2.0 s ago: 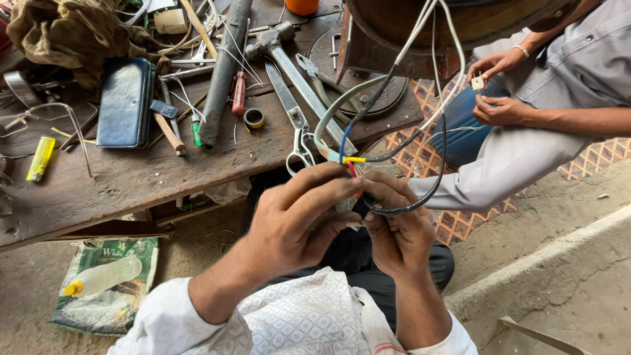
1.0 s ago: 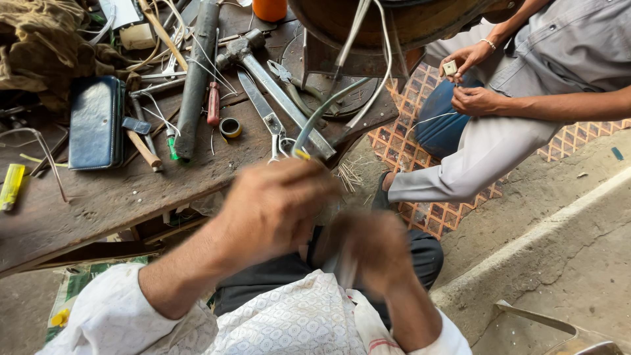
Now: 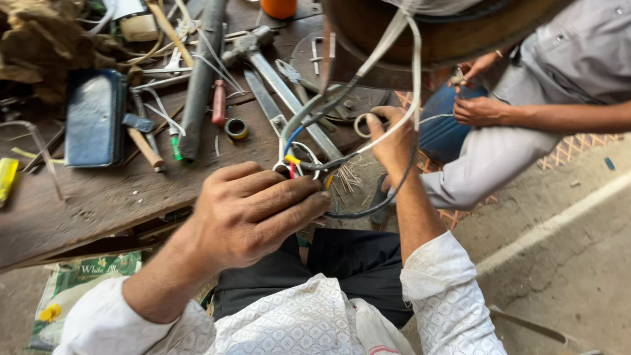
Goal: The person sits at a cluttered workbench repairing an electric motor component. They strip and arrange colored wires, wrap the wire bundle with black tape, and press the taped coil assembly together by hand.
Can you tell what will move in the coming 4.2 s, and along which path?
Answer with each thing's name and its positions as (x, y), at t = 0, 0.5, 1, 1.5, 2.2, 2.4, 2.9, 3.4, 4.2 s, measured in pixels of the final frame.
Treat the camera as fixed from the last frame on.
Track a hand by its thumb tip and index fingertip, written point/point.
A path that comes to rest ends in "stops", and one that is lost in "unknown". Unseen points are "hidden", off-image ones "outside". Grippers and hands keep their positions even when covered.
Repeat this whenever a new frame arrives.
black tape roll: (367, 125) (362, 109) stops
small yellow tape roll: (236, 129) (236, 129) (241, 124) (285, 182) (280, 175) (280, 170) (288, 173) (297, 175) (257, 133)
left hand: (314, 219)/(328, 195) (214, 157)/(204, 156) (250, 138)/(242, 123) (284, 190)/(283, 185) (267, 202)/(260, 184) (259, 199)/(259, 193) (198, 192)/(250, 183) (266, 171)/(295, 199) (245, 139)/(247, 139)
right hand: (371, 116)/(377, 111) (389, 109)/(399, 96) (305, 204)/(305, 196) (297, 189)/(281, 167) (282, 172)/(280, 163) (284, 171)/(281, 162) (303, 149)/(302, 141) (301, 161)/(293, 158) (294, 181)/(301, 157)

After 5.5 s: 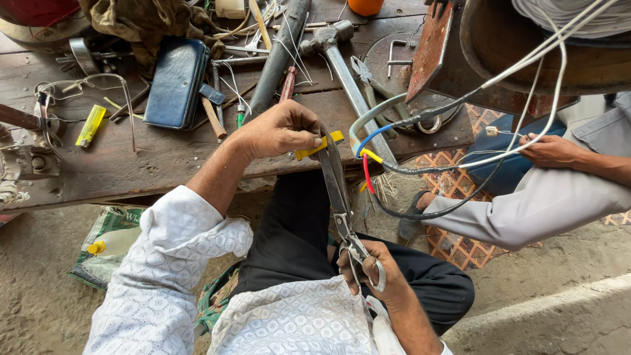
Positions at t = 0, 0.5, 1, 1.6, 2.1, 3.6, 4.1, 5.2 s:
small yellow tape roll: (306, 150) (301, 156) (316, 110) (308, 118) stops
large steel scissors: (343, 225) (343, 232) (350, 201) (334, 108) (345, 120) stops
black rubber tape strip: hidden hidden hidden (279, 128) (316, 180) (386, 210) (333, 210) (402, 221)
left hand: (317, 144)/(318, 148) (309, 154)/(308, 156) (312, 135)/(297, 124) (270, 140)/(270, 135) (307, 184)/(307, 173) (384, 220)/(381, 214) (330, 213)/(330, 201) (390, 233)/(388, 226)
right hand: (377, 263)/(343, 265) (372, 270)/(346, 274) (346, 230)/(345, 236) (332, 143)/(336, 142) (341, 194)/(345, 181) (385, 230)/(383, 221) (345, 229)/(349, 229) (402, 229)/(404, 220)

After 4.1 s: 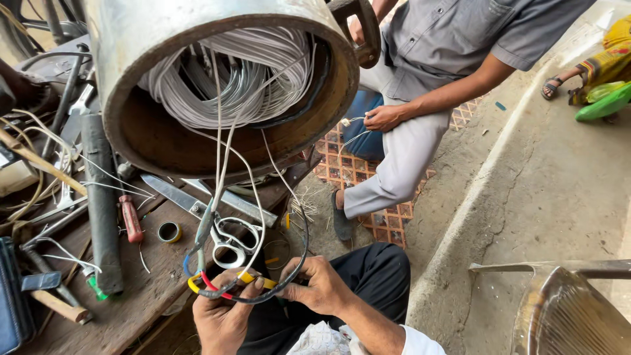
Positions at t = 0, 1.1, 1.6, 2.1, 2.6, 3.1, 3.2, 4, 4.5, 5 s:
black rubber tape strip: (258, 281) (313, 253) (321, 268) hidden hidden hidden hidden (330, 277) (329, 275) (328, 271)
left hand: (258, 284)/(251, 274) (312, 270)/(307, 265) (310, 270)/(315, 269) (311, 279)/(318, 276) (313, 280)/(320, 281) (320, 286)/(329, 279) (323, 284)/(330, 281) (325, 282)/(328, 277) stops
right hand: (278, 291)/(282, 286) (317, 261)/(314, 253) (331, 266)/(326, 258) (333, 275)/(328, 263) (335, 276)/(330, 262) (338, 278)/(331, 265) (337, 277)/(331, 262) (339, 274)/(337, 261) (336, 274)/(337, 265) (340, 275)/(340, 266)

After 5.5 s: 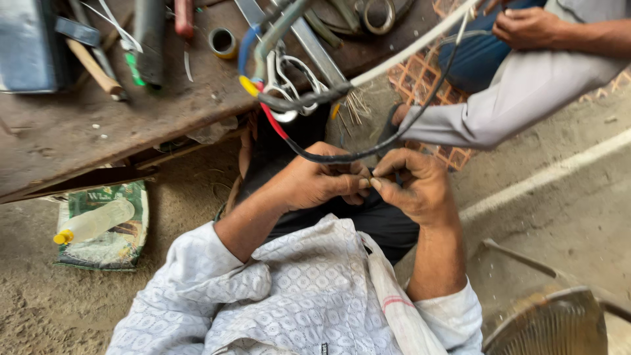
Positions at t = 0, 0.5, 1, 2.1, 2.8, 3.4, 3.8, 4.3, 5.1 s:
black rubber tape strip: (370, 177) (371, 163) (361, 161) (356, 162) (365, 146) (357, 134) (349, 130) (325, 147) (328, 158)
left hand: (359, 183)/(362, 185) (361, 167)/(368, 167) (354, 166)/(360, 164) (352, 167)/(354, 163) (366, 159)/(358, 156) (351, 150)/(349, 144) (346, 142)/(342, 135) (320, 153)/(315, 152) (324, 151)/(329, 148)
right hand: (379, 185)/(384, 177) (380, 164)/(380, 157) (374, 160)/(373, 152) (364, 161)/(365, 153) (372, 138)/(371, 127) (367, 132)/(369, 122) (358, 133)/(354, 121) (342, 157)/(334, 143) (337, 160)/(330, 144)

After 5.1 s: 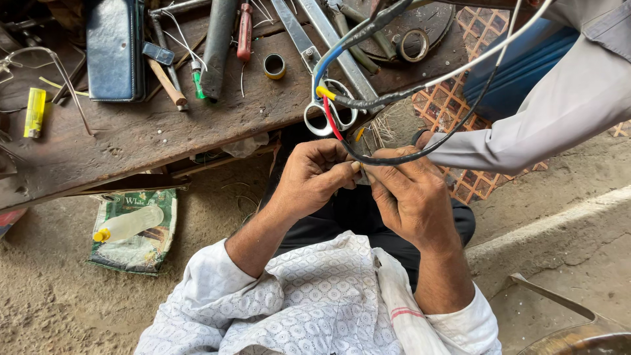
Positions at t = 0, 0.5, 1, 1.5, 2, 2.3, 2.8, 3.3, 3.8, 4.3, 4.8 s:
black rubber tape strip: (360, 173) (364, 175) (365, 176) (369, 175) (370, 178) (369, 179) (370, 178) (368, 177) (345, 176) (343, 193) (341, 199)
yellow tape backing strip: hidden hidden hidden hidden hidden hidden hidden (378, 177) (394, 168) hidden hidden
left hand: (356, 166)/(360, 164) (356, 167)/(362, 165) (361, 167)/(364, 170) (368, 172)/(364, 172) (369, 183)/(368, 164) (367, 187)/(357, 177) (366, 187)/(365, 170) (362, 178)/(365, 175) (323, 181)/(327, 177) (332, 194)/(329, 194) (330, 207)/(332, 196)
right hand: (369, 175)/(363, 159) (375, 179)/(368, 160) (382, 184)/(371, 162) (378, 174)/(379, 163) (373, 176)/(376, 169) (372, 176)/(371, 174) (371, 176)/(373, 171) (387, 179)/(377, 172) (416, 167)/(415, 167) (387, 182)/(387, 156) (348, 202)/(338, 178)

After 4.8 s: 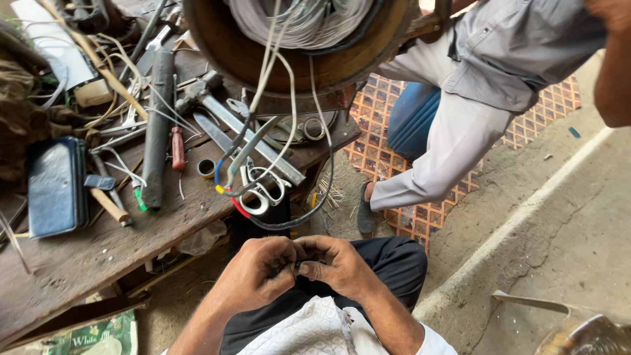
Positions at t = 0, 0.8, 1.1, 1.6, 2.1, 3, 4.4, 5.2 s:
black rubber tape strip: (297, 266) (278, 272) (278, 276) (317, 256) (333, 245) (330, 248) (392, 222) (414, 165)
left hand: (287, 277)/(288, 266) (278, 285)/(277, 276) (275, 287)/(276, 280) (279, 273)/(271, 246) (259, 243)/(238, 221) (317, 244)/(311, 221) outside (178, 240)/(168, 231)
right hand: (304, 267)/(292, 247) (292, 283)/(290, 276) (290, 288)/(287, 279) (321, 262)/(318, 257) (339, 248)/(334, 237) (334, 255)/(331, 251) (381, 212)/(378, 210) (411, 164)/(414, 163)

